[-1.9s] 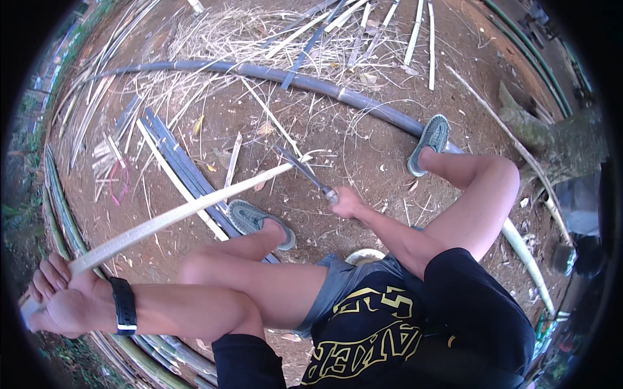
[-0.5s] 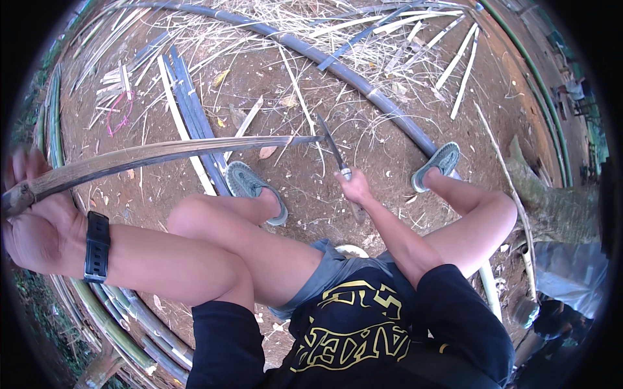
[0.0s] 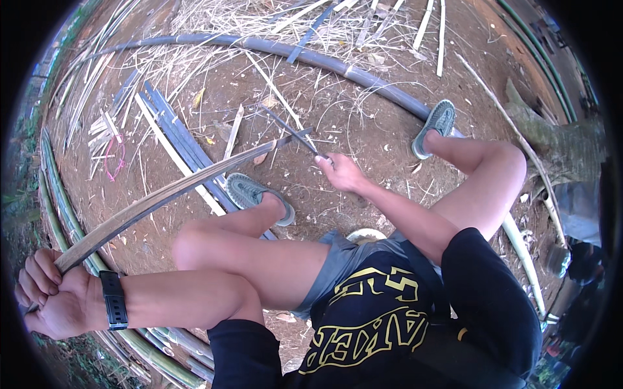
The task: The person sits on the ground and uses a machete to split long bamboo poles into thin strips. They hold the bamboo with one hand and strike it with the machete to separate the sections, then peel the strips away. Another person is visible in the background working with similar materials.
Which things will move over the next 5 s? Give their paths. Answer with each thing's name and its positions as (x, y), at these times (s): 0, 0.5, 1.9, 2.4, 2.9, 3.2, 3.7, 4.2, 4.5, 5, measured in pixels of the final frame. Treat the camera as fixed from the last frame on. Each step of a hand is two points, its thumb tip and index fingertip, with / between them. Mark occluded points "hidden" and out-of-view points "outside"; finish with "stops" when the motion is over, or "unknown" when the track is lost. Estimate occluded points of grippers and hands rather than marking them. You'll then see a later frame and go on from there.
machete with holes in blade: (297, 136) (326, 140) (256, 156) (317, 144) (319, 148) (326, 148) (330, 156) (324, 158) (327, 156) (330, 158)
thin bamboo strip with dark skin: (175, 190) (176, 189) (177, 179) (176, 176) (174, 180) (166, 185) (70, 210) (83, 189) (91, 176) (160, 193)
right hand: (318, 159)/(326, 168) (336, 151)/(345, 161) (299, 181)/(305, 182) (319, 159)/(324, 163) (327, 164)/(334, 171) (337, 170)/(348, 170) (337, 182)/(350, 177) (333, 188)/(342, 182) (337, 185)/(347, 180) (343, 188)/(350, 182)

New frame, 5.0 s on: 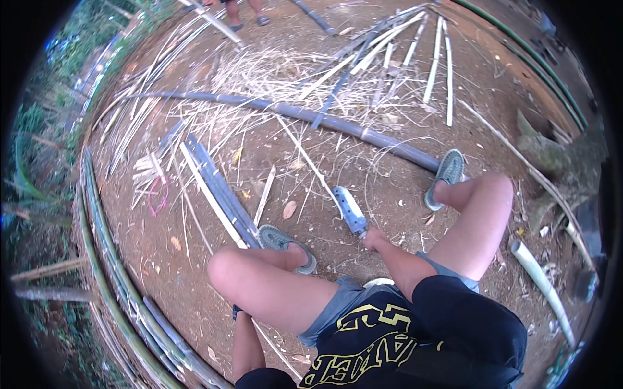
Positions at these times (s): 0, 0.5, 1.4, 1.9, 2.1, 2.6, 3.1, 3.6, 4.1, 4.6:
thin bamboo strip with dark skin: (200, 229) (213, 211) hidden hidden hidden hidden hidden hidden hidden hidden
wide pale bamboo slat: (434, 61) (434, 61) (434, 61) (434, 61) (434, 61) (434, 61) (428, 69) (388, 55) (378, 89) (325, 73)
left hand: (240, 278)/(240, 284) (214, 229)/(216, 235) (325, 221)/(322, 191) (291, 189)/(283, 176) (275, 188)/(264, 176) (273, 201)/(260, 182) (284, 191)/(271, 177) (303, 187)/(293, 169) (336, 142)/(327, 127) (245, 109)/(249, 101)
right hand: (363, 241)/(370, 235) (355, 235)/(360, 231) (393, 141)/(399, 137) (422, 129)/(425, 129) (423, 113)/(429, 112) (420, 102)/(427, 104) (426, 100)/(430, 100) (368, 81)/(368, 83) (335, 144)/(333, 145) (335, 191)/(342, 190)

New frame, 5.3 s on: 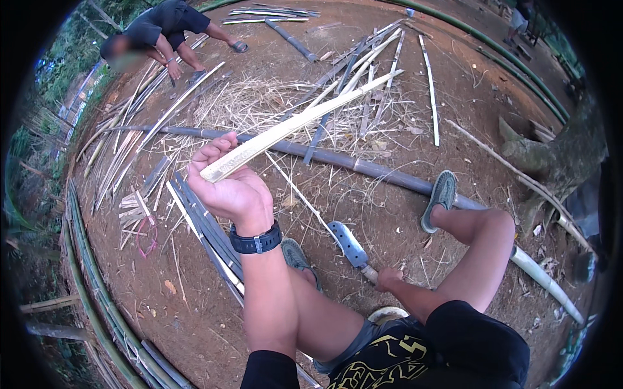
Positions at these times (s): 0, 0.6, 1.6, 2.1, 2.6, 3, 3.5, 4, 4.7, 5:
machete with holes in blade: (352, 249) (348, 245) (281, 159) (266, 161) (285, 155) (282, 159) (357, 130) (390, 150) (260, 195) (231, 224)
wide pale bamboo slat: (292, 124) (310, 123) (350, 111) (339, 111) (335, 112) (325, 124) (294, 157) (432, 175) (350, 156) (337, 170)
left hand: (185, 166)/(210, 155) (177, 178)/(225, 175) (194, 176)/(242, 180) (185, 173)/(227, 174) (171, 184)/(215, 190) (147, 209)/(191, 211) (122, 260)/(168, 259) outside outside/(163, 351) (108, 386)/(167, 344)
right hand: (377, 289)/(384, 275) (361, 275)/(370, 266) (354, 217)/(356, 203) (349, 218)/(354, 201) (349, 209)/(357, 198) (351, 195)/(359, 190) (376, 169)/(383, 175) (400, 176)/(397, 183) (356, 267)/(359, 240) (344, 305)/(352, 276)

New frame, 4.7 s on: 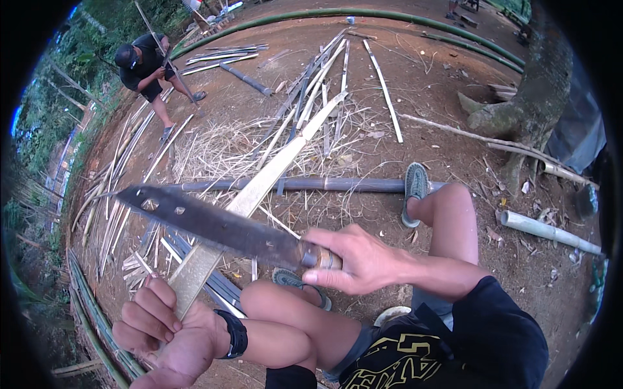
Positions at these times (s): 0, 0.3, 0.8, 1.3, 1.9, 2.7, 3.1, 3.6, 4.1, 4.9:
machete with holes in blade: (229, 231) (208, 261) (215, 262) (224, 247) (260, 205) (328, 153) (252, 238) (270, 215) (293, 194) (207, 255)
wide pale bamboo slat: (259, 187) (257, 199) (259, 202) (258, 200) (245, 212) (250, 206) (247, 203) (245, 204) (241, 210) (238, 209)
left hand: outside/(159, 347) (119, 374)/(161, 342) (120, 353)/(169, 330) (116, 342)/(165, 328) (111, 342)/(155, 335) (104, 351)/(141, 347) (108, 335)/(138, 341) (108, 331)/(138, 337) (109, 335)/(143, 343) (123, 343)/(134, 330)
right hand: (311, 273)/(314, 250) (303, 306)/(308, 281) (303, 311)/(308, 284) (304, 292)/(314, 274) (309, 246)/(319, 235) (343, 175)/(356, 184) (312, 248)/(312, 231) (322, 241)/(329, 227) (350, 220)/(347, 203) (303, 294)/(265, 256)

